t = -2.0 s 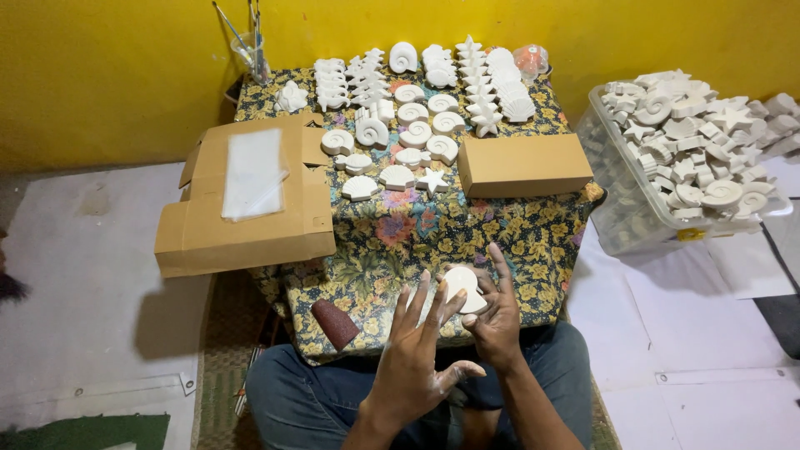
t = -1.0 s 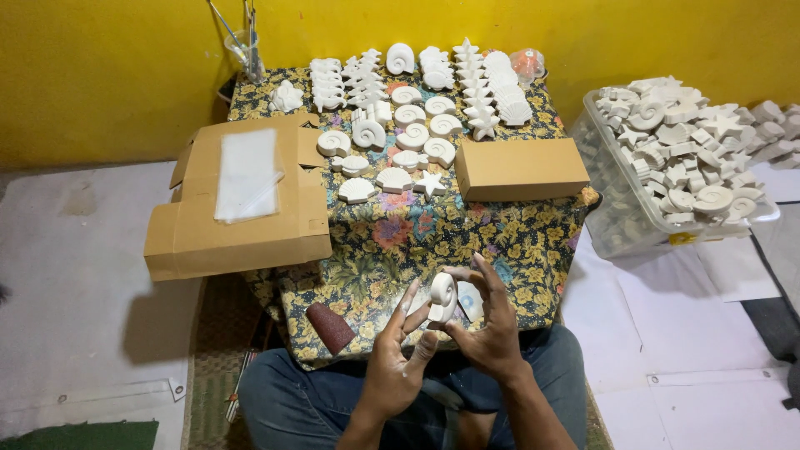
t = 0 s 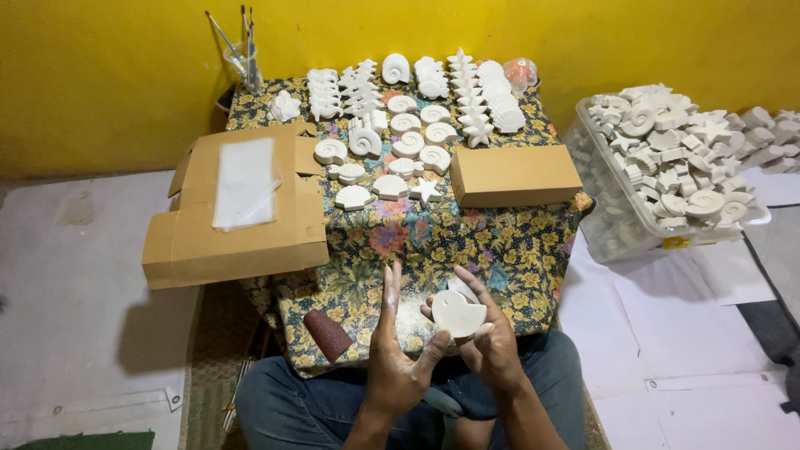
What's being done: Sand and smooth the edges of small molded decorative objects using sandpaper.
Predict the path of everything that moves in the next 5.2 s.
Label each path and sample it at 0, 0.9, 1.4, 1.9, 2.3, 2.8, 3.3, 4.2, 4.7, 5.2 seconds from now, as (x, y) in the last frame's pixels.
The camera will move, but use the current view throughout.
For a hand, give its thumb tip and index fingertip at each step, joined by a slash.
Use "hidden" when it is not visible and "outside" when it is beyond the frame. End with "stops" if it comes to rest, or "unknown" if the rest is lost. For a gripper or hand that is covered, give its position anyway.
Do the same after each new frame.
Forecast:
white plaster spiral shell: (458, 314) (455, 317) (456, 325) (450, 353) (449, 343) (485, 311) (488, 267) (483, 277) (464, 280) (461, 285)
left hand: (445, 328)/(387, 265) (464, 322)/(411, 263) (432, 299)/(388, 253) (459, 322)/(395, 255) (445, 316)/(388, 260) (420, 313)/(366, 266) (415, 316)/(367, 270) (472, 352)/(424, 281) (494, 367)/(458, 287) (494, 364)/(449, 286)
right hand: (488, 330)/(456, 270) (481, 326)/(445, 278) (482, 337)/(443, 281) (466, 348)/(426, 337) (466, 341)/(427, 331) (521, 318)/(470, 289) (472, 292)/(509, 235) (517, 273)/(472, 258) (490, 283)/(468, 292) (479, 293)/(458, 276)

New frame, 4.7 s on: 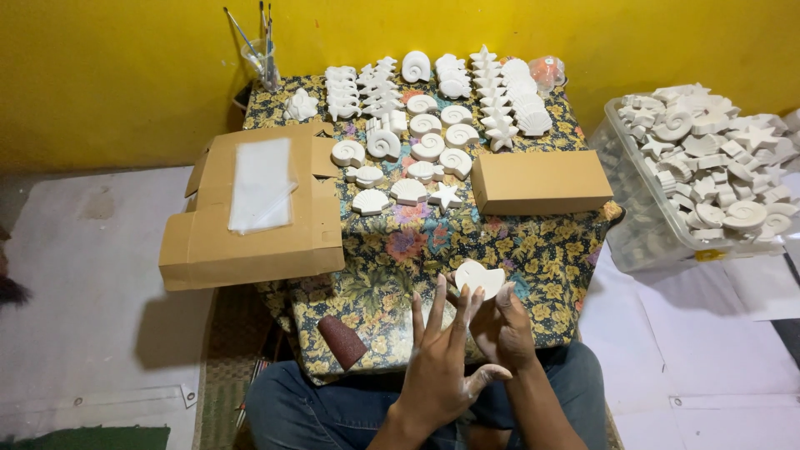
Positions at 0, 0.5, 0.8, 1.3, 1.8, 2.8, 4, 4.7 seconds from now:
left hand: (508, 372)/(472, 288) (509, 369)/(463, 286) (505, 356)/(459, 281) (507, 356)/(451, 276) (514, 361)/(465, 278) (521, 379)/(474, 290) (495, 360)/(441, 280) (501, 366)/(450, 285)
right hand: (505, 284)/(482, 292) (493, 293)/(472, 275) (501, 293)/(469, 270) (501, 289)/(465, 266) (500, 285)/(457, 270) (516, 283)/(471, 271) (516, 283)/(464, 266) (519, 282)/(478, 261)

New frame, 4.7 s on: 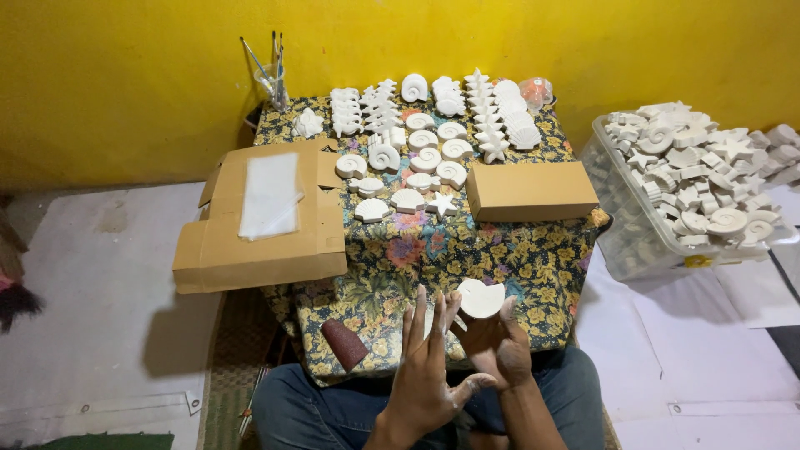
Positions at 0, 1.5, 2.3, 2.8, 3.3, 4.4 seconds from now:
white plaster spiral shell: (481, 299) (512, 221) (511, 154) (504, 147) (497, 154) (414, 237)
left hand: (495, 377)/(445, 297) (436, 339)/(413, 304) (452, 340)/(418, 307) stops
right hand: (513, 296)/(474, 276) (501, 251)/(521, 196) (517, 173)/(518, 131) (485, 152)/(525, 121) (476, 161)/(528, 108) (399, 250)/(424, 218)

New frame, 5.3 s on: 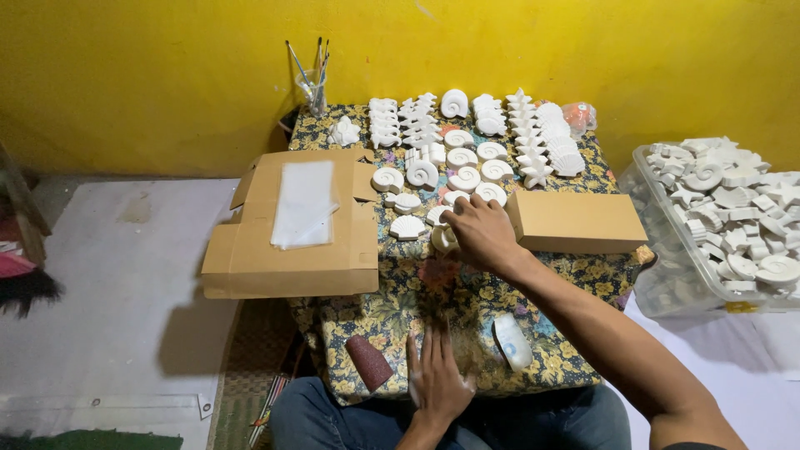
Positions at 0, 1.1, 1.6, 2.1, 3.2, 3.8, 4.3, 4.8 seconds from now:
white plaster spiral shell: (445, 238) (488, 244) stops
white plaster spiral shell: (455, 105) (473, 145) (471, 152) (460, 227) (466, 349) (473, 346) (472, 339) (473, 334)
pale grey sandpaper piece: (511, 340) (511, 340) (511, 340) (511, 340) (528, 348) (525, 334) (529, 330) (525, 312)
right hand: (448, 253)/(448, 218) (460, 163)/(475, 135) (457, 162)/(476, 142) (476, 236)/(451, 211) (501, 361)/(517, 337) (515, 339)/(519, 335) (521, 322)/(513, 326) (523, 309)/(526, 309)

